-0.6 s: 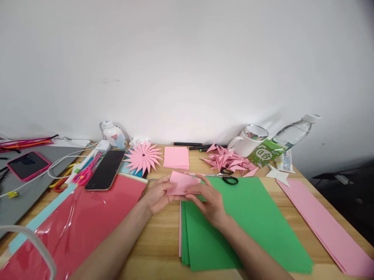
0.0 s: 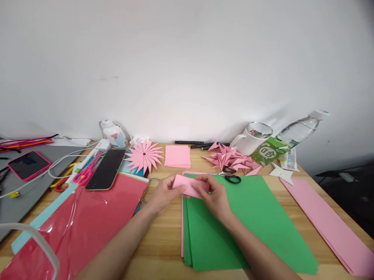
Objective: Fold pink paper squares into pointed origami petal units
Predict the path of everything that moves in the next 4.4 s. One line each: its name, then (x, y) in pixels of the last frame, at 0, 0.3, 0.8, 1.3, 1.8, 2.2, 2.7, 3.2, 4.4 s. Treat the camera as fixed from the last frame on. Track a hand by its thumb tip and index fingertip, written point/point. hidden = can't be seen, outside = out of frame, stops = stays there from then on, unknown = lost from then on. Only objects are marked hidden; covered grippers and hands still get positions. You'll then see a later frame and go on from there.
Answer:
left hand: (188, 188)/(187, 183) (186, 182)/(186, 179) (186, 183)/(186, 179) (183, 180)/(184, 178) (184, 181)/(185, 178) (185, 183)/(184, 180) (185, 184)/(184, 183) (187, 184)/(185, 184) (184, 180)/(186, 180)
right hand: (194, 185)/(195, 182) (193, 187)/(194, 177) (195, 184)/(196, 176) (194, 184)/(196, 175) (194, 185)/(197, 178) (194, 185)/(195, 179) (193, 185)/(193, 183) stops

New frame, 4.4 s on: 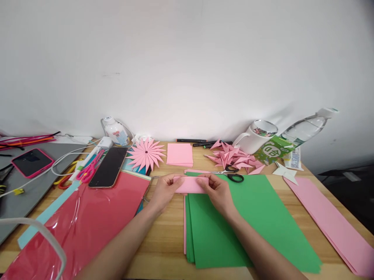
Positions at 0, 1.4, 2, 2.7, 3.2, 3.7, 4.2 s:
small pink paper square: (191, 185) (190, 187) (191, 186) (191, 185) (192, 185) (193, 185) (189, 199)
left hand: (187, 179)/(189, 178) (184, 180)/(187, 181) (184, 180)/(188, 181) (184, 179)/(188, 180) (183, 179)/(188, 179) (185, 180)/(190, 180) (190, 187)/(193, 186)
right hand: (198, 180)/(197, 181) (201, 179)/(199, 172) (199, 181)/(200, 171) (200, 179)/(200, 176) (201, 179)/(201, 177) (202, 178)/(203, 177) (196, 185)/(195, 184)

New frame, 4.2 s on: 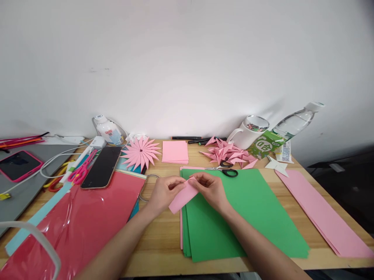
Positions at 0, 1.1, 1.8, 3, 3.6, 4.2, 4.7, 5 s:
small pink paper square: (184, 195) (185, 195) (183, 193) (184, 193) (184, 189) (182, 182) (182, 175) (183, 176)
left hand: (185, 184)/(189, 183) (186, 185)/(191, 180) (187, 182)/(181, 192) (186, 180)/(179, 189) (183, 176)/(177, 186) (179, 174)/(176, 180) stops
right hand: (190, 182)/(190, 180) (192, 179)/(190, 178) (189, 186)/(188, 177) (190, 185)/(185, 181) (185, 195)/(184, 190) (184, 194)/(185, 185) (193, 180)/(193, 174) (193, 180)/(194, 174)

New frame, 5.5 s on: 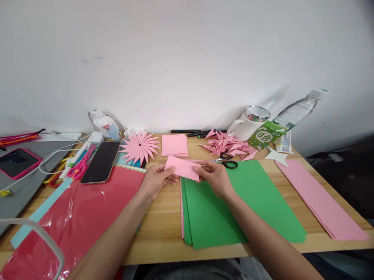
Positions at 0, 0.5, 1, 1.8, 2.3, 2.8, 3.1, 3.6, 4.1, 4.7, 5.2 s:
small pink paper square: (183, 168) (183, 168) (184, 169) (200, 178) (202, 184) (203, 185) (202, 184) (202, 184) (203, 184) (203, 184) (200, 182)
left hand: (180, 169)/(177, 171) (180, 168)/(176, 171) (180, 168)/(178, 173) (193, 178)/(188, 175) (193, 188)/(194, 190) (196, 190)/(205, 184) (193, 190)/(204, 182) (200, 197)/(202, 186) (192, 193)/(201, 181) (189, 188)/(194, 177) (191, 186)/(191, 178)
right hand: (193, 170)/(193, 166) (194, 171)/(193, 165) (194, 170)/(194, 165) (210, 178)/(211, 173) (215, 184)/(212, 177) (212, 193)/(202, 186) (213, 192)/(201, 182) (214, 192)/(204, 181) (214, 190)/(205, 181) (219, 189)/(211, 179) (222, 182)/(217, 174)

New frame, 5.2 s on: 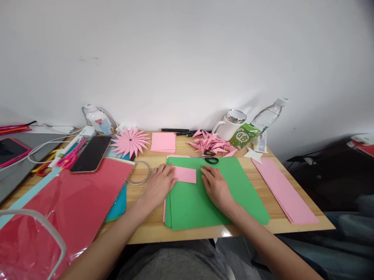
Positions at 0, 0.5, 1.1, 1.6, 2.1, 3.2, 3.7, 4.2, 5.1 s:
small pink paper square: (183, 175) (184, 172) (177, 162) (174, 164) (174, 163) (180, 166) (182, 166) (179, 162) (184, 169)
left hand: (175, 179)/(176, 172) (185, 170)/(176, 181) (184, 165)/(179, 176) (172, 153)/(171, 160) (170, 153)/(170, 160) (179, 161)/(175, 178) (182, 166)/(181, 158) (178, 164)/(177, 166) (182, 172)/(183, 157)
right hand: (202, 175)/(199, 169) (188, 158)/(188, 155) (183, 164)/(183, 165) (181, 170)/(181, 172) (181, 169)/(182, 171) (184, 164)/(185, 169) (182, 167)/(185, 172) (188, 160)/(189, 161) (186, 164)/(189, 156)

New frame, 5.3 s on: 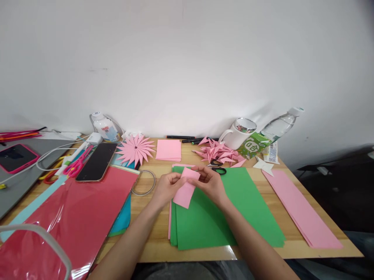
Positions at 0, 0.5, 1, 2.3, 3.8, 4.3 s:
left hand: (189, 179)/(190, 180) (191, 182)/(190, 178) (192, 181)/(191, 177) (195, 186)/(192, 182) (191, 182)/(188, 174) (189, 181)/(184, 179)
right hand: (189, 181)/(192, 170) (191, 176)/(194, 173) (192, 176)/(193, 174) (193, 176)/(195, 174) (189, 190)/(192, 179) (190, 188)/(191, 179)

